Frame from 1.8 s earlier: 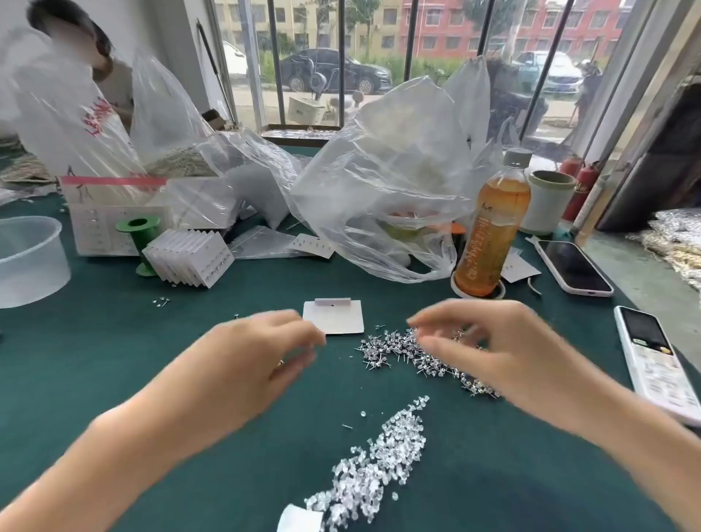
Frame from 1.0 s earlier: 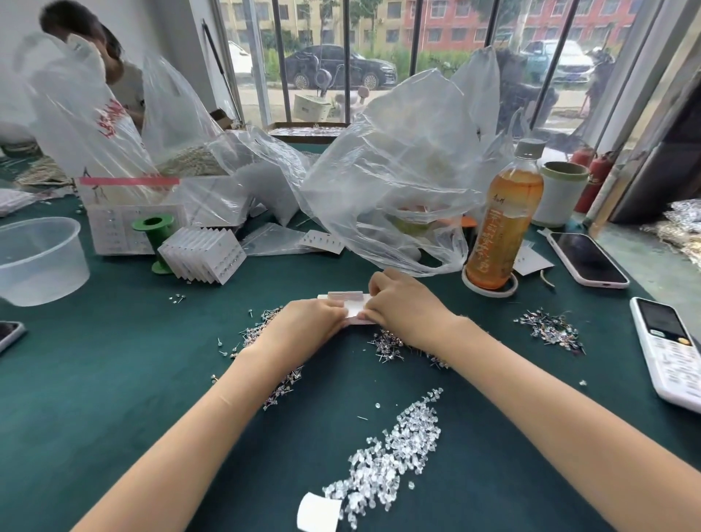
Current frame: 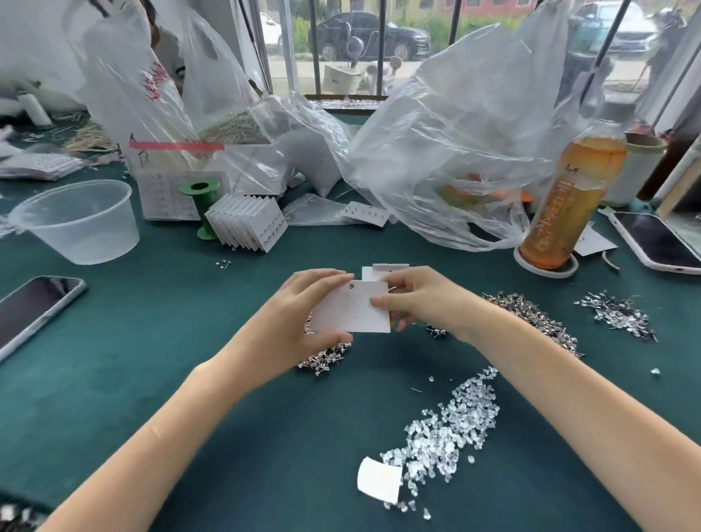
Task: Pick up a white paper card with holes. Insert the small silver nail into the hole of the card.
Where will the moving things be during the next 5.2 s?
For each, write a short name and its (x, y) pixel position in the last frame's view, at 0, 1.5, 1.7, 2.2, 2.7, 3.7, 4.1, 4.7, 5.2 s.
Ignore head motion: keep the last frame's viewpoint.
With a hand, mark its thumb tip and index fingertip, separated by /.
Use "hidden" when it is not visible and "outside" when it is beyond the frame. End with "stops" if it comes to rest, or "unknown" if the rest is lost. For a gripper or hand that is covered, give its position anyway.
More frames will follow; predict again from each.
white paper card with holes: (350, 307) (325, 297) (335, 316) (349, 340) (350, 338) (351, 328) (329, 303) (329, 306) (358, 335)
small silver nail: hidden (338, 327) (340, 307) (327, 323) (332, 322) (331, 324) (306, 302) (307, 307) (330, 329)
small silver nail: hidden hidden hidden hidden hidden hidden hidden (343, 348) (346, 320)
left hand: (353, 336)/(351, 271) (332, 323)/(317, 263) (352, 339)/(337, 269) (369, 360)/(357, 274) (367, 360)/(357, 276) (367, 351)/(352, 269) (343, 326)/(316, 251) (342, 329)/(319, 254) (366, 358)/(355, 271)
right hand: (370, 300)/(366, 303) (337, 331)/(338, 333) (341, 314)/(338, 307) (328, 325)/(322, 317) (340, 321)/(329, 320) (334, 307)/(334, 301) (354, 360)/(357, 355) (343, 351)/(343, 354) (345, 320)/(344, 321)

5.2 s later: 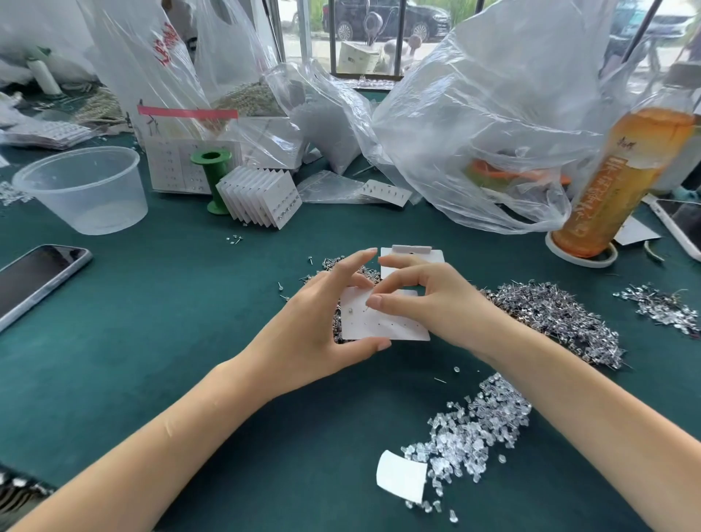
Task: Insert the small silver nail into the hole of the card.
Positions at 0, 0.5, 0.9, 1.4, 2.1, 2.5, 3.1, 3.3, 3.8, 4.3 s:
white paper card with holes: (383, 317) (388, 317) (398, 322) (519, 297) (589, 373) (592, 372) (573, 394) (572, 399) (568, 407) (565, 407)
left hand: (388, 344)/(379, 248) (392, 346)/(384, 264) (400, 353)/(392, 278) (442, 324)/(445, 265) (501, 350)/(506, 352) (519, 361)/(524, 366) (536, 366)/(546, 361) (536, 375)/(543, 370) (533, 390)/(546, 370) (532, 394)/(546, 372)
right hand: (366, 301)/(365, 302) (363, 300)/(369, 274) (357, 312)/(373, 308) (490, 289)/(522, 293) (565, 358)/(611, 365) (564, 360)/(610, 362) (557, 380)/(604, 379) (557, 385)/(604, 385) (556, 390)/(597, 386) (554, 389)/(589, 386)

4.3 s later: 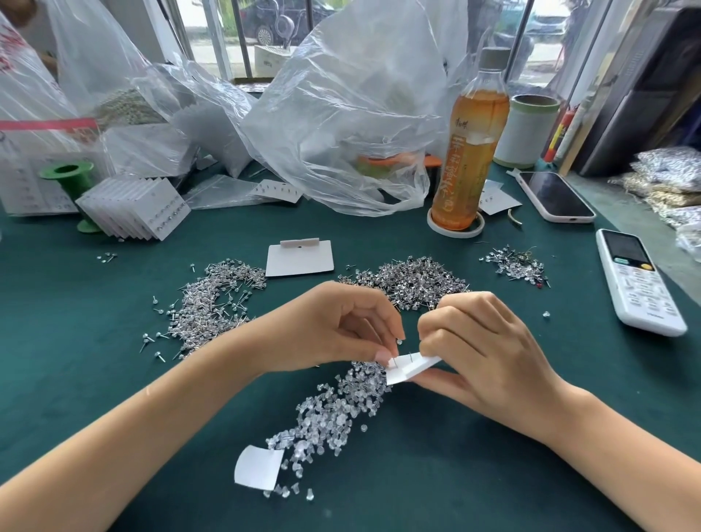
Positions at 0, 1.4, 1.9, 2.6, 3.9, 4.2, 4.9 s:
left hand: (389, 361)/(399, 339) (396, 348)/(408, 329) (398, 352)/(404, 334) (401, 358)/(409, 345) (397, 340)/(398, 344) (399, 325)/(397, 328) (405, 357)/(415, 340)
right hand: (400, 353)/(431, 344) (405, 340)/(437, 342) (404, 340)/(435, 345) (407, 341)/(436, 346) (412, 342)/(443, 337) (413, 347)/(443, 337) (398, 359)/(429, 345)

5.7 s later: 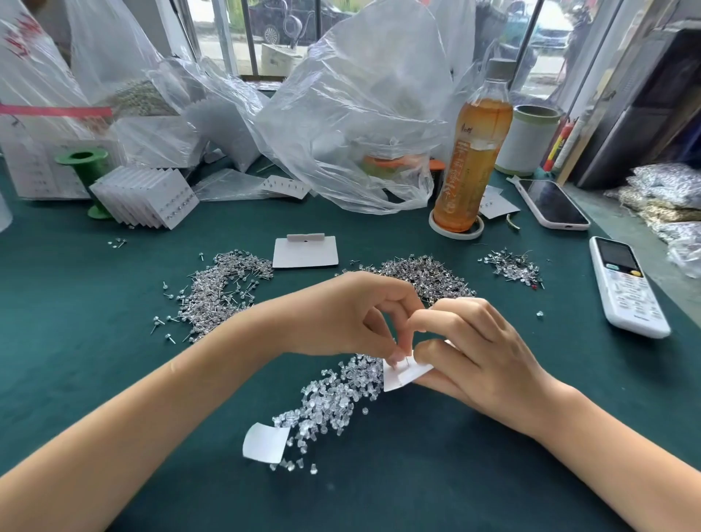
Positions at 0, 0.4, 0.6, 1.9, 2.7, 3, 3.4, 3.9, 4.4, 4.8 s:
white paper card with holes: (406, 372) (408, 369) (411, 363) (409, 368) (426, 269) (375, 264) (279, 262) (237, 247) (273, 287) (269, 291)
small silver nail: hidden hidden hidden hidden (392, 272) (342, 265) (313, 272) (278, 281) (243, 290) (246, 293)
small silver nail: hidden hidden hidden hidden (406, 273) (356, 264) (326, 271) (290, 280) (255, 288) (259, 291)
small silver nail: hidden hidden hidden hidden hidden hidden hidden (260, 311) (282, 268) (276, 283)
left hand: (404, 356)/(418, 334) (403, 355)/(415, 331) (407, 348)/(418, 323) (408, 359)/(415, 343) (394, 294)/(393, 312) (353, 305)/(341, 231) (275, 294)/(270, 224) (240, 275)/(220, 212) (275, 314)/(269, 239) (278, 316)/(270, 241)
right hand: (400, 349)/(425, 342) (400, 350)/(426, 342) (406, 345)/(429, 337) (406, 340)/(431, 339) (437, 268)/(459, 240) (392, 272)/(392, 270) (297, 262)/(298, 266) (257, 312)/(263, 309) (288, 271)/(277, 271) (287, 287)/(276, 284)

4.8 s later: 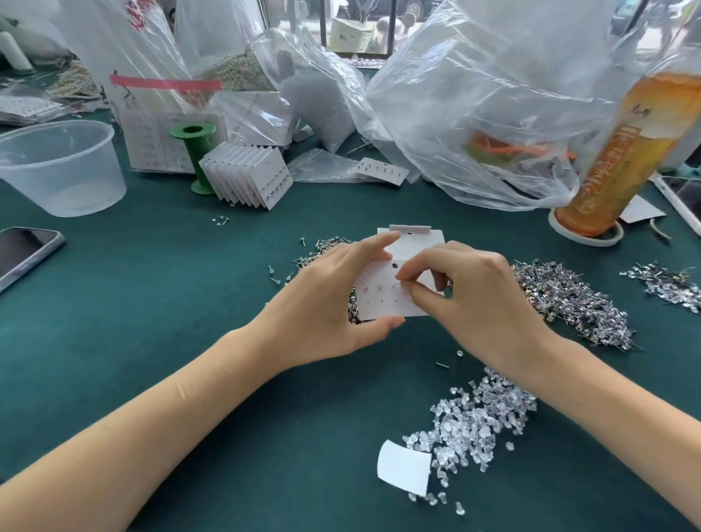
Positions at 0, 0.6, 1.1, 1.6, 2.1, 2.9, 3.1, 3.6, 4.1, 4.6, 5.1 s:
white paper card with holes: (391, 290) (377, 272) (365, 253) (373, 265) (398, 290) (398, 289) (402, 286) (413, 287) (444, 257) (612, 311) (619, 294)
small silver nail: (366, 290) (350, 272) (334, 258) (343, 268) (363, 291) (366, 287) (366, 285) (373, 288) (462, 294) (558, 300) (569, 279)
small silver nail: (380, 289) (363, 271) (345, 255) (355, 266) (377, 290) (379, 286) (380, 284) (389, 286) (479, 295) (578, 304) (587, 286)
small silver nail: (398, 282) (377, 269) (357, 252) (367, 262) (392, 288) (393, 285) (394, 282) hidden hidden hidden hidden
small silver nail: hidden hidden (368, 308) (392, 304) (410, 273) (405, 275) (408, 281) hidden hidden hidden hidden
left hand: (399, 319)/(395, 234) (389, 299)/(376, 217) (370, 280)/(352, 205) (379, 293)/(366, 213) (399, 322)/(397, 232) (401, 317)/(397, 228) (404, 315)/(398, 220) (413, 324)/(409, 221) (421, 304)/(397, 206) (494, 331)/(503, 324) (529, 337)/(543, 335)
right hand: (408, 287)/(399, 284) (404, 269)/(408, 275) (364, 306)/(371, 305) (400, 303)/(395, 308) (415, 275)/(409, 275) (405, 277)/(403, 269) (425, 246)/(439, 220) (406, 285)/(400, 292) (431, 259)/(433, 249) (612, 320)/(607, 291) (612, 299)/(611, 286)

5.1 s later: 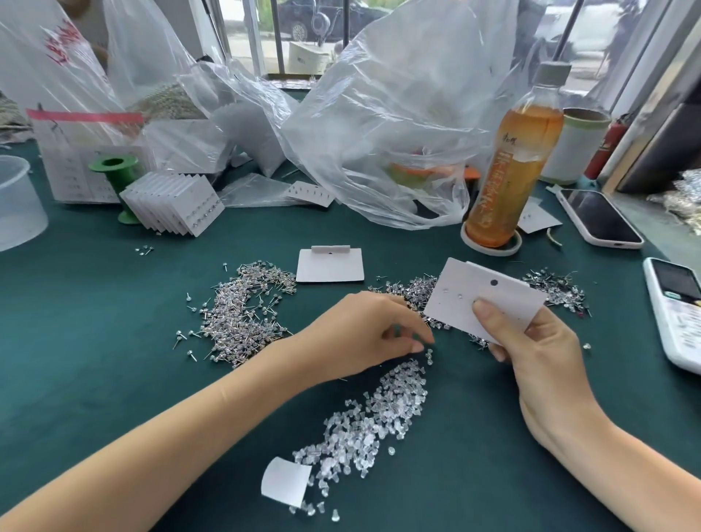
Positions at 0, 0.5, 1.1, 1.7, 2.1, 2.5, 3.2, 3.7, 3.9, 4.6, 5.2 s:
white paper card with holes: (483, 302) (484, 302) (466, 318) (422, 382) (420, 384) (418, 387) (419, 385) (418, 389) (421, 387) (420, 393) (415, 397)
small silver nail: (445, 291) (448, 290) (423, 313) hidden hidden hidden hidden hidden hidden hidden hidden
small silver nail: (459, 296) (461, 296) (438, 317) hidden hidden hidden hidden hidden hidden hidden hidden
left hand: (422, 345)/(435, 342) (427, 352)/(429, 349) (399, 315)/(404, 312) (424, 361)/(429, 355) (422, 362)/(427, 357) (422, 367)/(427, 363) (422, 363)/(427, 359) (423, 369)/(430, 365) (424, 359)/(429, 358) (426, 366)/(429, 370) (420, 373)/(422, 379)
right hand: (477, 307)/(478, 295) (481, 308)/(476, 301) (459, 324)/(461, 309) (450, 348)/(429, 362) (454, 352)/(431, 365) (448, 358)/(433, 367) (453, 355)/(433, 366) (453, 356)/(434, 370) (456, 352)/(434, 365) (446, 360)/(432, 375) (436, 371)/(427, 380)

